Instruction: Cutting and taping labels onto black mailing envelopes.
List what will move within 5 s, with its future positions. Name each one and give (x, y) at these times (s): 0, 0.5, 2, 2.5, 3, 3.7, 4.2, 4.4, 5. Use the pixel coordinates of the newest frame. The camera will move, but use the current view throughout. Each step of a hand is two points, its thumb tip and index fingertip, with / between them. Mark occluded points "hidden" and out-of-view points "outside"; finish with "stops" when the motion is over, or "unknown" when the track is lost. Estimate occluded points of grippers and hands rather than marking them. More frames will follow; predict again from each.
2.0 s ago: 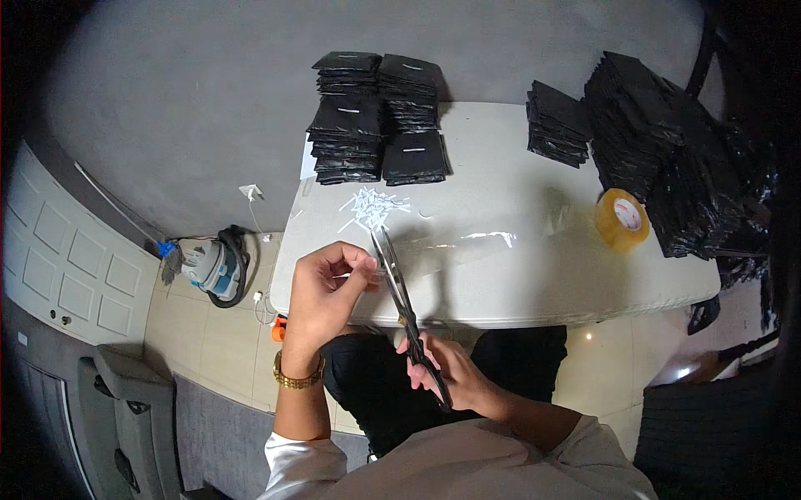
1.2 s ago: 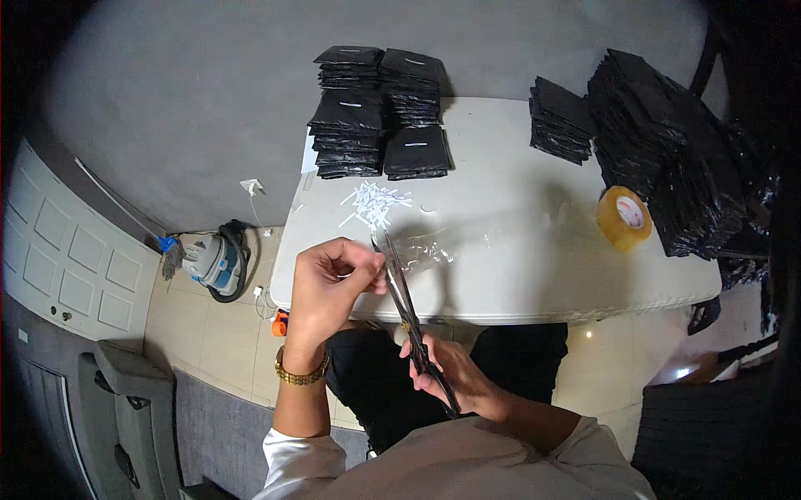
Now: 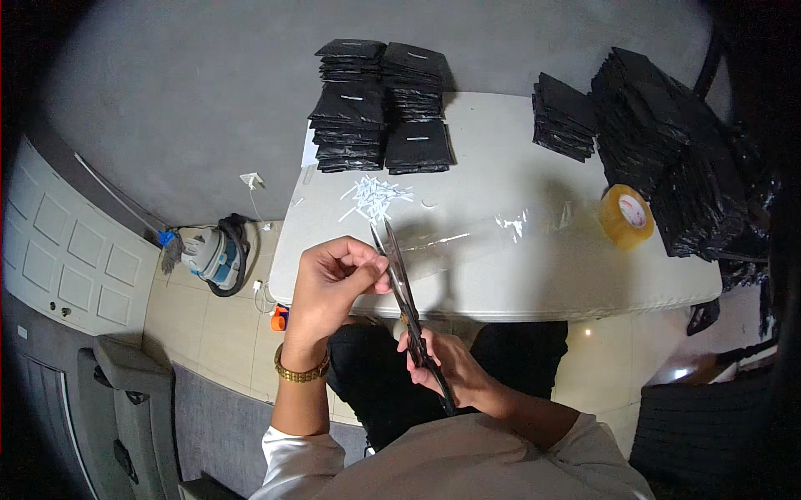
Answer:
left hand: (381, 262)/(382, 264) (377, 260)/(379, 263) (366, 256)/(348, 196) (371, 260)/(361, 197) (376, 251)/(359, 190) (377, 246)/(356, 198) stops
right hand: (402, 374)/(406, 347) (401, 367)/(406, 350) (401, 352)/(407, 347) (404, 370)/(413, 350) (413, 384)/(418, 358) (406, 377)/(417, 350) (405, 368)/(419, 350) (406, 367)/(419, 350) (405, 356)/(415, 349)

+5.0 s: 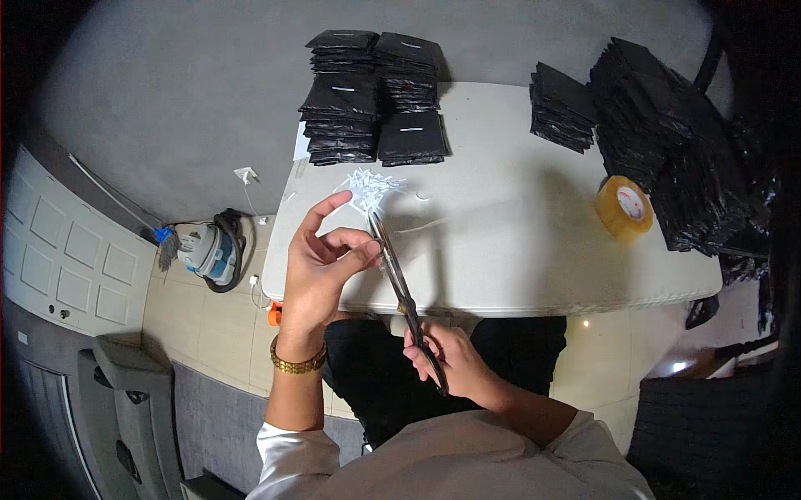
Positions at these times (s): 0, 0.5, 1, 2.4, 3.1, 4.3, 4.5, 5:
large black scissors: (407, 305) (404, 303) (403, 301) (402, 308) (393, 333) (514, 291) (525, 294) (465, 348)
left hand: (368, 246)/(348, 197) (361, 250)/(343, 203) (369, 252)/(345, 202) (345, 218)/(312, 157) (382, 243)/(361, 155) (463, 310)/(435, 256) (438, 293)/(393, 218) (391, 229)/(353, 137)
right hand: (399, 353)/(410, 346) (398, 350)/(404, 344) (402, 347)/(405, 342) (402, 350)/(412, 348) (397, 365)/(417, 356) (521, 346)/(542, 319) (518, 351)/(533, 330) (468, 405)/(488, 385)

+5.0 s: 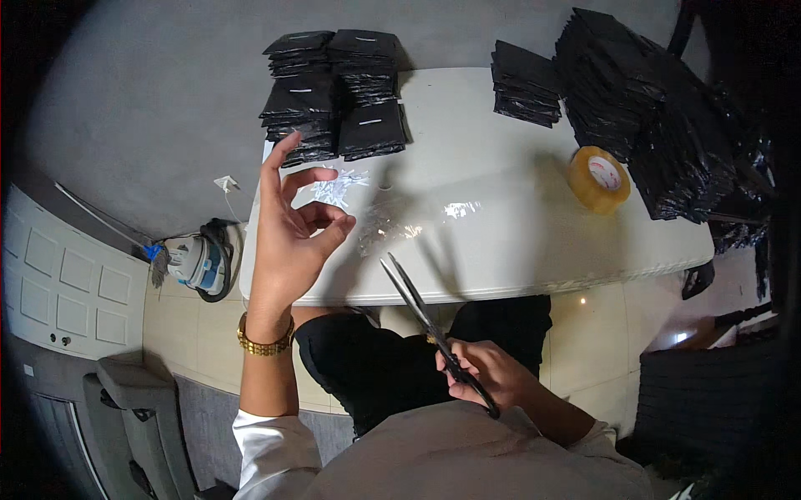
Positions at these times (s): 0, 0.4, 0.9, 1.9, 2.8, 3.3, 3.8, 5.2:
large black scissors: (437, 335) (413, 314) (402, 300) (395, 292) (395, 291) (387, 322) (412, 311) (402, 294)
left hand: (344, 222)/(298, 137) (346, 229)/(303, 145) (347, 234)/(302, 152) (348, 231)/(302, 153) (364, 222)/(318, 141) (360, 217)/(314, 130) (361, 222)/(310, 133) (358, 221)/(294, 138)
right hand: (446, 392)/(464, 371) (411, 375)/(419, 351) (397, 357)/(407, 339) (396, 341)/(398, 337) (403, 337)/(405, 332) (397, 372)/(413, 355) (403, 364)/(417, 345) (401, 339)/(406, 335)

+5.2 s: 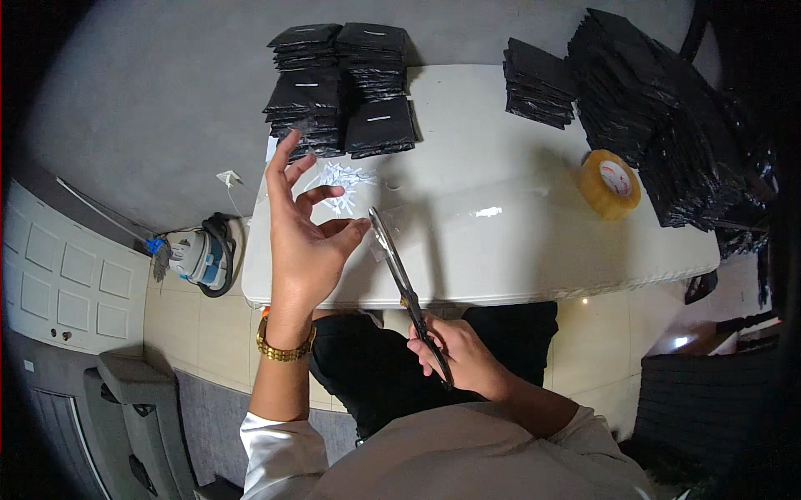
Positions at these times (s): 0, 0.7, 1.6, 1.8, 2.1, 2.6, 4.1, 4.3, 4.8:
large black scissors: (409, 299) (407, 267) (402, 260) (410, 271) (410, 265) (392, 251) (418, 250) stops
left hand: (367, 224)/(299, 135) (301, 232)/(248, 186) (346, 264)/(280, 211) (374, 273)/(301, 213) (363, 277)/(290, 221) (363, 268)/(297, 210) (507, 295)/(523, 248) (506, 295)/(527, 253) (487, 286)/(478, 223)
right hand: (408, 345)/(413, 341) (415, 304)/(438, 297) (442, 276)/(453, 256) (442, 300)/(452, 278) (450, 292)/(440, 277) (423, 269)/(410, 253) (505, 303)/(516, 315) (505, 300)/(517, 317) (494, 315)/(507, 330)

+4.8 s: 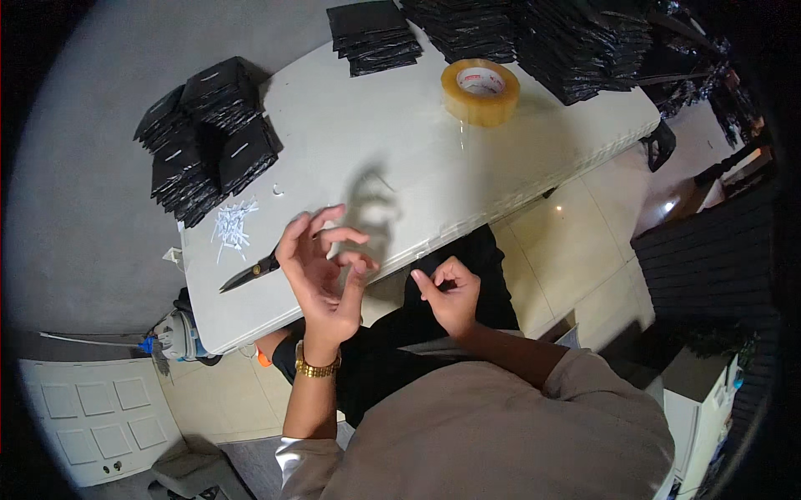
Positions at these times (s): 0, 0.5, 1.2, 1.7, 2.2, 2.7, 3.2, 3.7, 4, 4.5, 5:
left hand: (360, 259)/(305, 211) (387, 286)/(355, 239) (387, 277)/(386, 236) (354, 279)/(315, 234) (370, 293)/(333, 248) (382, 275)/(355, 241) (380, 269)/(357, 239) (351, 263)/(330, 235) (355, 287)/(351, 283) (371, 284)/(371, 278) (372, 280)/(369, 274)
right hand: (416, 274)/(436, 282) (406, 282)/(409, 269) (404, 262)/(410, 272) (404, 281)/(419, 295) (383, 287)/(384, 277) (395, 276)/(395, 272) (393, 268)/(394, 271) (395, 272)/(411, 294) (389, 295)/(401, 295) (384, 287)/(384, 281) (384, 278)/(383, 280)

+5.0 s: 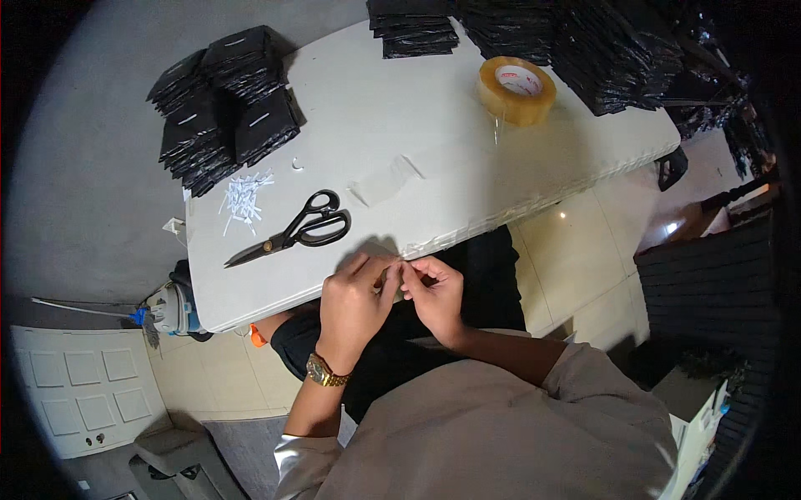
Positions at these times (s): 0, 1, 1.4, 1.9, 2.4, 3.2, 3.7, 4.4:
left hand: (394, 266)/(391, 260) (352, 189)/(335, 206) (357, 187)/(341, 191) (282, 197)/(282, 192) (272, 211)/(267, 213) (238, 250)/(231, 248) (227, 228)/(226, 231) (224, 224)/(223, 228)
right hand: (402, 266)/(400, 268) (402, 263)/(409, 283) (392, 342)/(421, 340) (517, 108)/(515, 82) (504, 108)/(503, 81) (514, 98)/(503, 63) (341, 229)/(329, 217) (333, 225)/(320, 214)

